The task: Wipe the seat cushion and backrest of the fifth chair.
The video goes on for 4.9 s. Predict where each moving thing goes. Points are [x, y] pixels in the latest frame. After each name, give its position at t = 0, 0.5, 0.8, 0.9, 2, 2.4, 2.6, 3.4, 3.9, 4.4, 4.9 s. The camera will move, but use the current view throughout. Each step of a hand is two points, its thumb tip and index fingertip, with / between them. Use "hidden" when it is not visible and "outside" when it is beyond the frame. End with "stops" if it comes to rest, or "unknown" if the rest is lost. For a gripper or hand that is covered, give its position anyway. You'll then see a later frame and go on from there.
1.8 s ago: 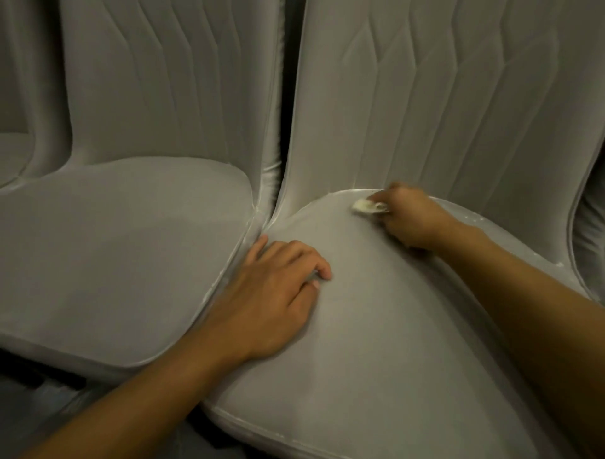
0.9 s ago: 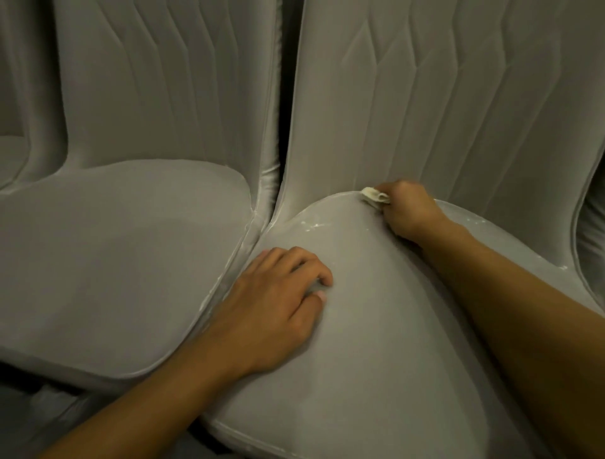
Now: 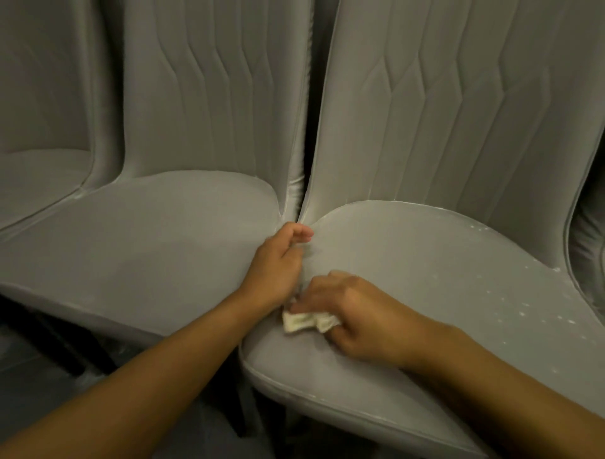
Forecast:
crumpled white wipe: [308, 321] [394, 266] [269, 379] [260, 407] [466, 253] [388, 340] [320, 378] [339, 403] [447, 453] [252, 393] [360, 425]
left hand: [296, 250]/[313, 239] [286, 263]/[307, 249] [286, 265]/[307, 247] [290, 264]/[307, 247] [371, 314]/[401, 305] [356, 284]/[378, 282] [352, 281]/[375, 283] [362, 293]/[387, 299] [355, 286]/[380, 289] [322, 259]/[349, 264] [330, 267]/[351, 272]
right hand: [330, 324]/[286, 313] [406, 276]/[381, 260] [294, 401]/[262, 360] [279, 424]/[245, 379] [483, 265]/[460, 248] [402, 355]/[367, 328] [348, 388]/[307, 361] [345, 414]/[324, 392] outside/[417, 446] [268, 404]/[253, 380] [367, 457]/[354, 431]

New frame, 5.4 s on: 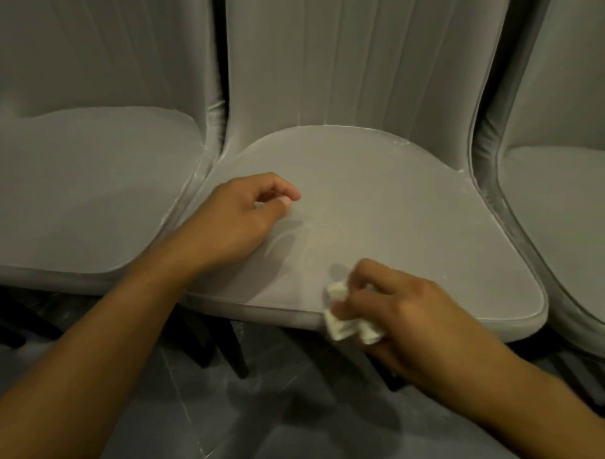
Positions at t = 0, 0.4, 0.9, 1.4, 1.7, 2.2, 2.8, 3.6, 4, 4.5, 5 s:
crumpled white wipe: [346, 320] [468, 307] [447, 232] [459, 212] [431, 179] [433, 164] [436, 159] [417, 144] [354, 123] [319, 166] [278, 165]
left hand: [287, 200]/[303, 199] [371, 251]/[372, 244] [393, 253]/[405, 245] [374, 250]/[395, 244] [375, 248]/[397, 244] [386, 248]/[401, 242] [386, 246]/[401, 242] [384, 247]/[395, 244] [389, 251]/[396, 243] [393, 254]/[400, 242] [364, 208]/[363, 217]
right hand: [352, 342]/[337, 325] [465, 319]/[450, 303] [453, 239]/[433, 228] [456, 219]/[445, 206] [442, 190]/[424, 180] [444, 172]/[432, 164] [450, 165]/[440, 164] [430, 153]/[425, 158] [367, 129]/[365, 131] [327, 171]/[313, 162] [292, 174]/[272, 167]

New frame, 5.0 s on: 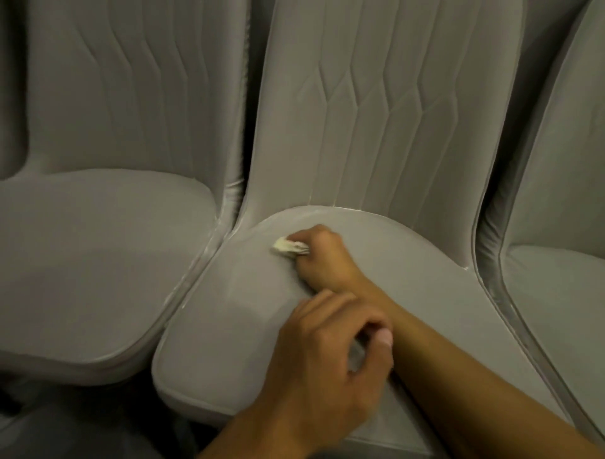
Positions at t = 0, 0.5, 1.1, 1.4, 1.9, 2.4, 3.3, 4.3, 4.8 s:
crumpled white wipe: [290, 247] [343, 210] [202, 318] [307, 233] [377, 221] [310, 212] [273, 224] [275, 224] [263, 231]
left hand: [385, 324]/[383, 332] [317, 314]/[318, 292] [338, 344]/[316, 345] [319, 334]/[313, 323] [351, 243]/[341, 221] [355, 246]/[337, 233] [336, 259]/[320, 248] [323, 263]/[317, 231] [322, 265]/[309, 247]
right hand: [303, 258]/[283, 248] [353, 220]/[348, 222] [247, 302]/[244, 311] [303, 234]/[300, 227] [388, 233]/[379, 226] [328, 219]/[306, 210] [295, 224]/[267, 225] [291, 224]/[262, 225] [279, 230]/[254, 231]

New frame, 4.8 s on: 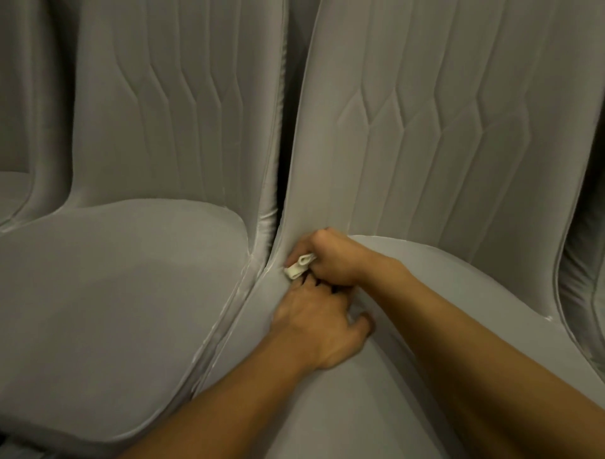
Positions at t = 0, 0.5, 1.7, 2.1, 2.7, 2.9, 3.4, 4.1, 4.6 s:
crumpled white wipe: [299, 267] [408, 248] [374, 245] [465, 275] [437, 277] [435, 273] [453, 269] [435, 259] [485, 312]
left hand: [369, 313]/[350, 286] [369, 309]/[360, 267] [428, 290]/[413, 268] [427, 292]/[416, 262] stops
right hand: [317, 267]/[288, 267] [425, 258]/[408, 252] [387, 257]/[376, 252] [481, 286]/[475, 276] [443, 283]/[425, 271] [427, 275]/[419, 269] [457, 266]/[458, 269] [439, 257]/[441, 259] [499, 321]/[480, 313]

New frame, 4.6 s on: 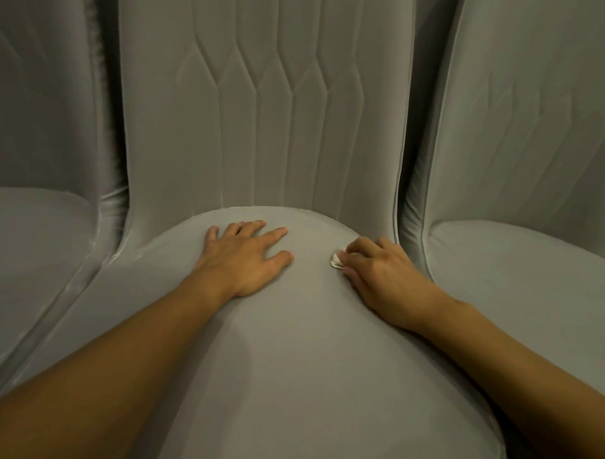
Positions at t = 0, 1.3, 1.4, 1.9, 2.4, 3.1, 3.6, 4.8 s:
crumpled white wipe: [337, 261] [378, 276] [367, 259] [339, 244] [308, 227] [271, 206] [227, 212] [259, 211]
left hand: [290, 249]/[285, 223] [288, 250]/[285, 224] [288, 250]/[285, 224] [288, 250]/[285, 223] [288, 250]/[286, 223] [288, 249]/[284, 226] [285, 250]/[280, 231] [124, 353]/[158, 293]
right hand: [345, 267]/[337, 262] [382, 273]/[382, 280] [372, 258]/[372, 263] [346, 248]/[350, 255] [301, 209]/[303, 212] [274, 205]/[277, 206] [232, 211]/[229, 208] [272, 212]/[267, 216]

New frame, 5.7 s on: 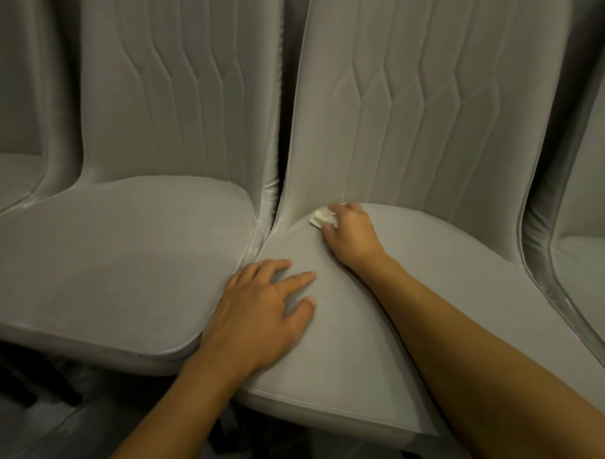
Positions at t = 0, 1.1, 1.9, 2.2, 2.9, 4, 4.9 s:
crumpled white wipe: [323, 218] [309, 247] [289, 216] [277, 251] [288, 220] [231, 260] [222, 293]
left hand: [311, 300]/[316, 269] [229, 279]/[245, 269] [227, 286]/[242, 272] [227, 284]/[242, 273] [226, 284]/[242, 274] [177, 276]/[215, 255] [186, 282]/[214, 258]
right hand: [328, 224]/[328, 213] [314, 249]/[309, 239] [297, 219]/[293, 210] [279, 253]/[271, 252] [297, 221]/[290, 217] [240, 268]/[231, 264] [232, 282]/[217, 283]

